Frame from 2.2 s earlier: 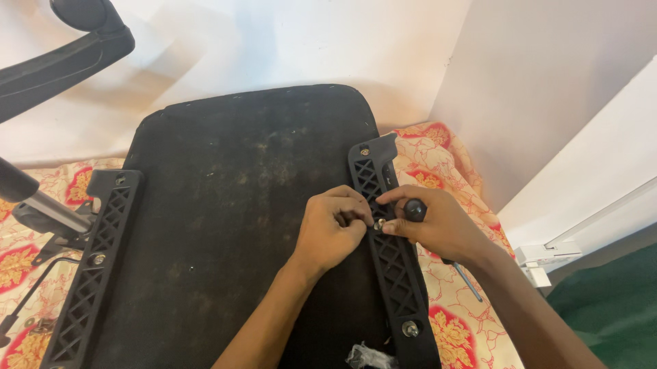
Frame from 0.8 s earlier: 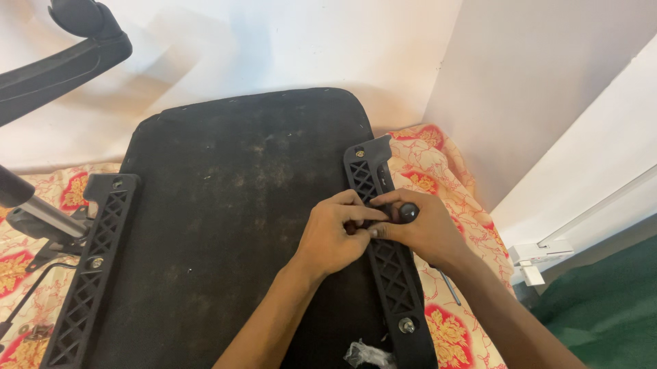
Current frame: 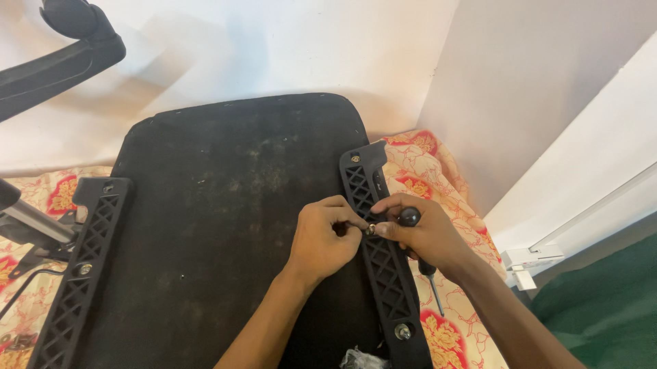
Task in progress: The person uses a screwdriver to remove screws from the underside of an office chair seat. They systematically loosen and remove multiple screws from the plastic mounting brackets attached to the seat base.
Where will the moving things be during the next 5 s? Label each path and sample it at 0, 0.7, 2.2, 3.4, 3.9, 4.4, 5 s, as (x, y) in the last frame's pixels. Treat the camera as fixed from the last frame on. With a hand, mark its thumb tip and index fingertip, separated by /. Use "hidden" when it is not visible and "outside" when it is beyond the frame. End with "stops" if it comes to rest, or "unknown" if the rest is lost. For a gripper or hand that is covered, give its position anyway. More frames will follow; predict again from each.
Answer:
left hand: (353, 226)/(365, 221) (356, 231)/(371, 214) (349, 227)/(366, 218) (350, 229)/(370, 217) (357, 237)/(378, 218) (350, 229)/(366, 218) (355, 238)/(377, 212)
right hand: (378, 230)/(377, 217) (370, 248)/(367, 214) (377, 230)/(370, 214) (368, 238)/(367, 215) (365, 238)/(365, 214) (370, 244)/(369, 216) (375, 234)/(368, 215)

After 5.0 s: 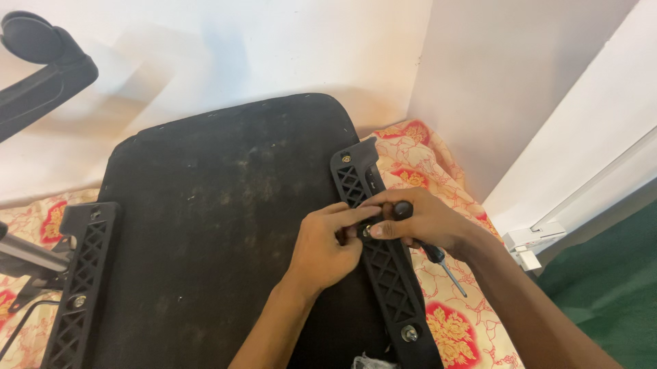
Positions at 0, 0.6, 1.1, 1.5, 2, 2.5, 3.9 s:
left hand: (352, 239)/(372, 211) (348, 237)/(369, 209) (348, 237)/(368, 211) (348, 229)/(365, 217) (343, 230)/(359, 226) (358, 237)/(378, 222) (365, 203)/(349, 212)
right hand: (372, 233)/(364, 214) (371, 239)/(363, 212) (370, 239)/(364, 214) (376, 228)/(365, 210) (370, 230)/(361, 213) (369, 236)/(362, 215) (384, 211)/(365, 210)

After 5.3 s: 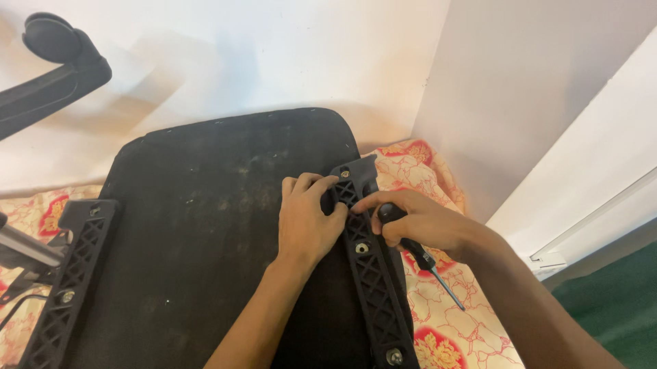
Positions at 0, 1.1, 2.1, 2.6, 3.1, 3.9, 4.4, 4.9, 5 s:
black-handled screwdriver: (415, 248) (358, 83) (350, 90) (349, 91) (363, 97) (354, 79) (346, 92) (338, 104) (342, 104)
left hand: (337, 207)/(335, 183) (353, 167)/(348, 159) (339, 170)/(343, 160) (344, 172)/(340, 169) stops
right hand: (385, 236)/(356, 217) (332, 58)/(345, 25) (336, 80)/(341, 27) (333, 86)/(336, 29) (362, 83)/(357, 48) (336, 46)/(329, 56) (329, 59)/(314, 79) (340, 52)/(334, 73) (341, 54)/(338, 72)

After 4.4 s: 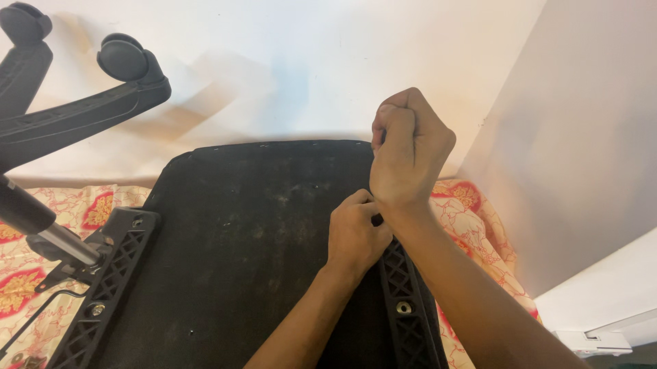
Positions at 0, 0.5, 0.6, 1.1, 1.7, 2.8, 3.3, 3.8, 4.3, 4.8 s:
black-handled screwdriver: (410, 144) (399, 154) (402, 154) (402, 151) (394, 120) (389, 149) (387, 120) (382, 164) (363, 164) (406, 147)
left hand: (393, 218)/(388, 212) (394, 216)/(387, 209) (393, 216)/(386, 211) (393, 214)/(386, 208) (387, 212)/(385, 207) (393, 213)/(381, 214) (391, 213)/(383, 214) (393, 214)/(379, 217) (392, 214)/(380, 212) (400, 225)/(382, 201)
right hand: (398, 111)/(379, 129) (409, 102)/(399, 123) (409, 103)/(404, 121) (410, 99)/(393, 111) (410, 95)/(386, 112) (391, 92)/(381, 96) (407, 97)/(382, 119) (370, 123)/(378, 150) (338, 108)/(339, 111) (432, 69)/(412, 108)

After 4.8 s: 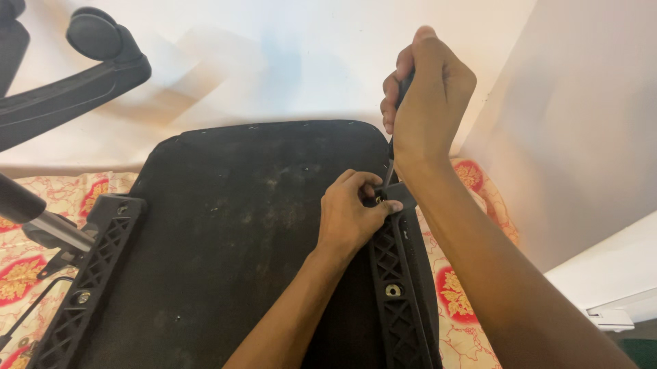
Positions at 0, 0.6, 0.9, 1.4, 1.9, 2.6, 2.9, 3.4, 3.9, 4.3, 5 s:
black-handled screwdriver: (397, 123) (408, 126) (407, 131) (408, 122) (402, 120) (387, 116) (412, 103) (392, 121) (380, 125) (387, 94) (386, 130)
left hand: (396, 207)/(378, 182) (397, 209)/(381, 187) (389, 193)/(388, 182) (393, 192)/(387, 185) (393, 191)/(385, 185) (391, 190)/(385, 185) (388, 190)/(384, 182) (392, 195)/(384, 190) (394, 187)/(388, 185) stops
right hand: (424, 34)/(404, 79) (417, 36)/(435, 80) (409, 51)/(433, 91) (443, 29)/(406, 70) (423, 22)/(411, 69) (378, 51)/(377, 57) (395, 60)/(401, 70) (389, 40)/(400, 79) (366, 59)/(367, 86) (407, 47)/(384, 67) (373, 63)/(392, 93)

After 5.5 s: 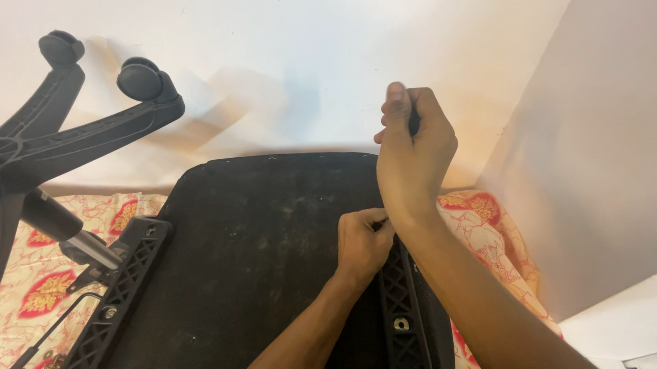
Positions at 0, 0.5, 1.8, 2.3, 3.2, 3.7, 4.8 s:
black-handled screwdriver: (413, 128) (409, 159) (399, 165) (408, 163) (396, 173) (408, 165) (404, 157)
left hand: (395, 216)/(399, 214) (409, 220)/(402, 216) (409, 220)/(402, 220) (402, 216)/(401, 225) (408, 226)/(400, 218) (405, 219)/(403, 216) (397, 213)/(399, 217)
right hand: (399, 84)/(387, 117) (412, 90)/(424, 120) (391, 101)/(403, 130) (408, 91)/(401, 108) (383, 116)/(416, 141) (419, 85)/(406, 115) (407, 75)/(396, 105)

